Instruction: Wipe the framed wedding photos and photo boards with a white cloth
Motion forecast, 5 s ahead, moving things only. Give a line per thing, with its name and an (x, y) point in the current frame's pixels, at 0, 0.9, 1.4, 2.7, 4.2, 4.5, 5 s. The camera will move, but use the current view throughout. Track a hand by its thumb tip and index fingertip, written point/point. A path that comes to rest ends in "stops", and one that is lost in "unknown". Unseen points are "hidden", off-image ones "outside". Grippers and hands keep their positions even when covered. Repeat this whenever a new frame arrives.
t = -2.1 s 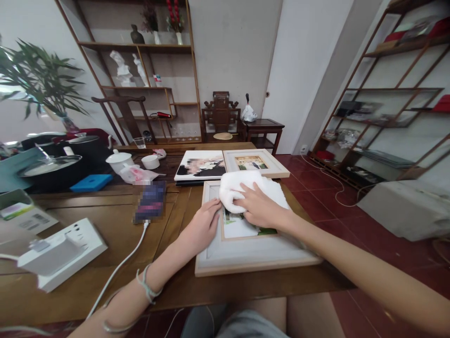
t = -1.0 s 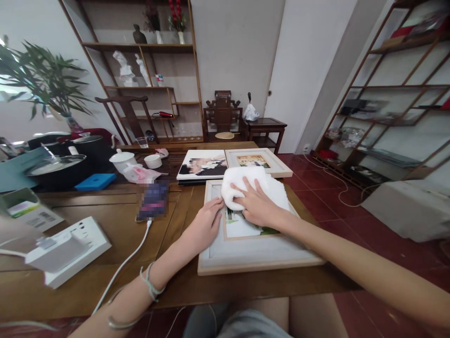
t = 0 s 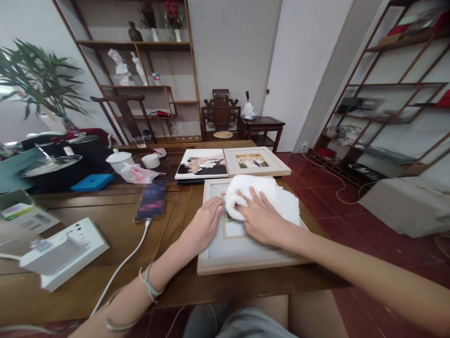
white fluffy cloth: (262, 199) (284, 206) (240, 190) (277, 236) (259, 189) (258, 207) (272, 221)
left hand: (222, 208)/(229, 202) (231, 222)/(228, 204) (233, 228)/(234, 214) (226, 218)/(227, 204) stops
right hand: (251, 223)/(233, 206) (301, 236)/(270, 223) (254, 205)/(228, 204) (271, 285)/(253, 267) (261, 206)/(247, 203) (275, 234)/(251, 229) (278, 246)/(251, 232)

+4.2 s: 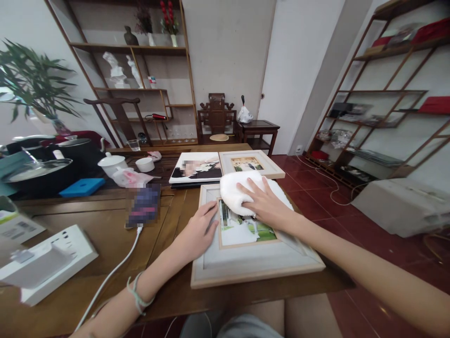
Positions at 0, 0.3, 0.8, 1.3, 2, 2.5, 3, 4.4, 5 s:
white fluffy cloth: (253, 192) (252, 211) (266, 225) (251, 198) (260, 205) (266, 242) (254, 197) (231, 211) (277, 213)
left hand: (219, 220)/(223, 207) (218, 220)/(224, 207) (218, 220)/(222, 206) (218, 220)/(222, 206) (217, 220)/(222, 206) (216, 219)/(220, 206) (217, 219)/(223, 206) (204, 208)/(205, 189) (221, 222)/(222, 212)
right hand: (255, 209)/(241, 206) (268, 238)/(245, 233) (272, 250)/(245, 237) (261, 219)/(239, 212) (262, 227)/(240, 220) (282, 277)/(245, 276) (248, 219)/(231, 208) (236, 242)/(217, 236) (292, 245)/(266, 237)

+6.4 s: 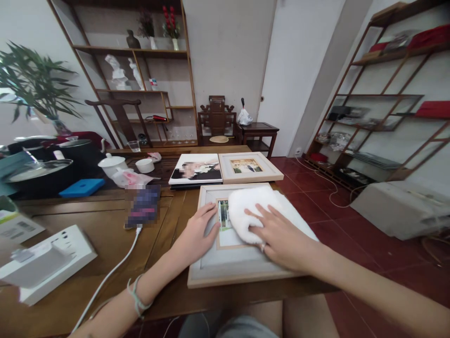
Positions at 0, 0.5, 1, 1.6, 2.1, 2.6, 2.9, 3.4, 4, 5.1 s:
white fluffy cloth: (267, 214) (260, 222) (252, 216) (260, 199) (258, 231) (261, 202) (243, 194) (257, 239) (263, 189) (251, 198)
left hand: (219, 224)/(220, 209) (214, 220)/(221, 211) (214, 220)/(222, 209) (215, 221)/(222, 211) (214, 221)/(222, 210) (215, 221)/(222, 211) (209, 214)/(213, 196) (211, 214)/(216, 203) (217, 221)/(221, 213) (213, 219)/(219, 204)
right hand: (265, 246)/(245, 232) (243, 250)/(233, 234) (240, 249)/(227, 239) (259, 225)/(242, 214) (262, 269)/(237, 264) (259, 228)/(240, 217) (231, 217)/(218, 209) (269, 287)/(242, 280) (263, 210)/(246, 203) (252, 224)/(232, 217)

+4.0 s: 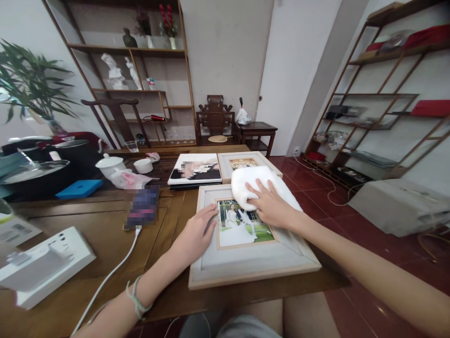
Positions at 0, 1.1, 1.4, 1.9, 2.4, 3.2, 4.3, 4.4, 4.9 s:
white fluffy cloth: (262, 188) (250, 197) (254, 265) (248, 195) (230, 209) (275, 211) (283, 253) stops
wood-framed garden wedding photo: (243, 223) (243, 224) (242, 218) (243, 224) (243, 224) (241, 221) (226, 139) (235, 142) (245, 155)
left hand: (216, 220)/(220, 212) (213, 219)/(218, 203) (213, 219)/(220, 207) (213, 220)/(217, 199) (205, 211)/(202, 188) (210, 209)/(202, 202) unknown
right hand: (262, 209)/(245, 202) (251, 223)/(231, 216) (273, 312)/(235, 318) (255, 215)/(232, 206) (234, 236)/(212, 234) (293, 241)/(272, 237) (275, 143)/(264, 147) (268, 145)/(264, 149) (270, 159)/(272, 162)

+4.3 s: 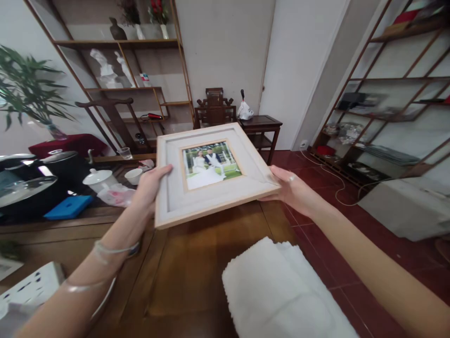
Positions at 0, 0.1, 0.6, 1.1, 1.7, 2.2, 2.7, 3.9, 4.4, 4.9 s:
white fluffy cloth: (281, 293) (281, 293) (281, 293) (281, 293) (254, 302) (253, 286) (256, 289) (290, 249) (289, 251) (313, 240)
wood-framed garden wedding photo: (211, 166) (225, 164) (243, 170) stops
white couple portrait photo board: (186, 182) (186, 182) (186, 182) (186, 182) (186, 182) (186, 182) (186, 182) (188, 181) (184, 181) (160, 183)
right hand: (271, 172)/(259, 173) (264, 167)/(260, 168) (269, 173)/(272, 175) (274, 173)/(277, 175) (293, 289)/(293, 286) (282, 256)/(291, 248) (287, 280)/(290, 259) (289, 236)/(287, 220) (291, 237)/(293, 222) (320, 225)/(318, 223)

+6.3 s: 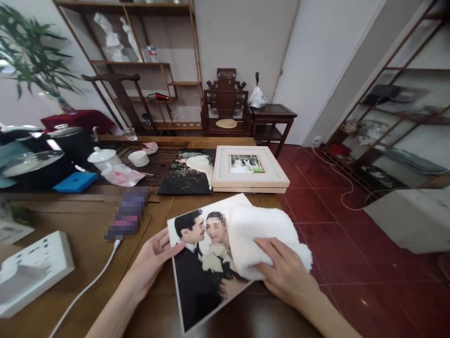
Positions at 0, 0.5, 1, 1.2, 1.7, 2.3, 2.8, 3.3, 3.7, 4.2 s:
white fluffy cloth: (267, 240) (265, 240) (256, 240) (251, 236) (253, 240) (258, 226) (244, 245) (241, 222) (234, 216) (241, 256)
left hand: (188, 241)/(189, 226) (193, 241)/(188, 230) (186, 230)/(182, 227) (187, 225)/(178, 223) (187, 246)/(185, 221) (186, 248)/(186, 223) (180, 259)/(187, 233) (181, 260)/(186, 235) (181, 257)/(185, 232) (177, 252)/(184, 230)
right hand: (266, 261)/(257, 266) (265, 270)/(249, 265) (271, 270)/(258, 275) (259, 258)/(247, 259) (255, 266)/(242, 262) (264, 252)/(259, 263) (251, 275)/(235, 268) (242, 248)/(225, 239) (232, 238)/(216, 228) (245, 293)/(224, 284)

